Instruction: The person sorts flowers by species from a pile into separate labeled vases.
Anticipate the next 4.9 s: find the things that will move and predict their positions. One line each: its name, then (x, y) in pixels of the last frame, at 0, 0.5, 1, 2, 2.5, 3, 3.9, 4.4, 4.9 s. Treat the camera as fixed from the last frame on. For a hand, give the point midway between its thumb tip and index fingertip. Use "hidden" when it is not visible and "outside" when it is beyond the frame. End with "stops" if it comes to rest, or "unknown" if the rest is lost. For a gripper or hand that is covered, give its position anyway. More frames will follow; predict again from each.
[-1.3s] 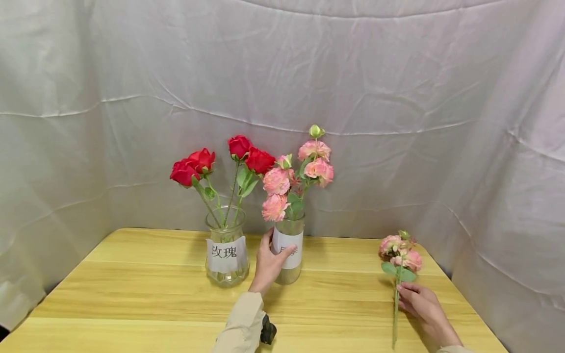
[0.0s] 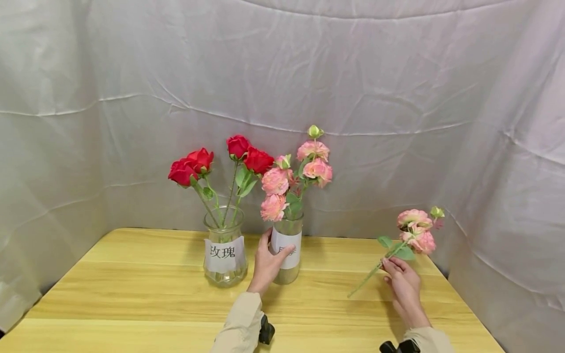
pink flower stem: (405, 242) (402, 227) (396, 204) (376, 182) (367, 181) (351, 173) (317, 163) (335, 186) (335, 186)
right hand: (386, 257) (379, 240) (371, 215) (350, 191) (338, 193) (325, 193) (309, 197) (309, 221) (325, 241)

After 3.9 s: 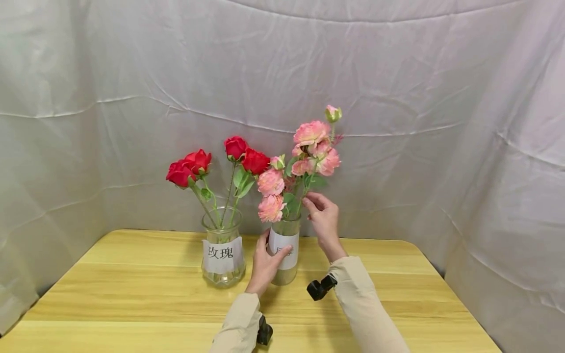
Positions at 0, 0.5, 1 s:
pink flower stem: (314, 164) (332, 186) (332, 186)
right hand: (306, 197) (306, 221) (322, 241)

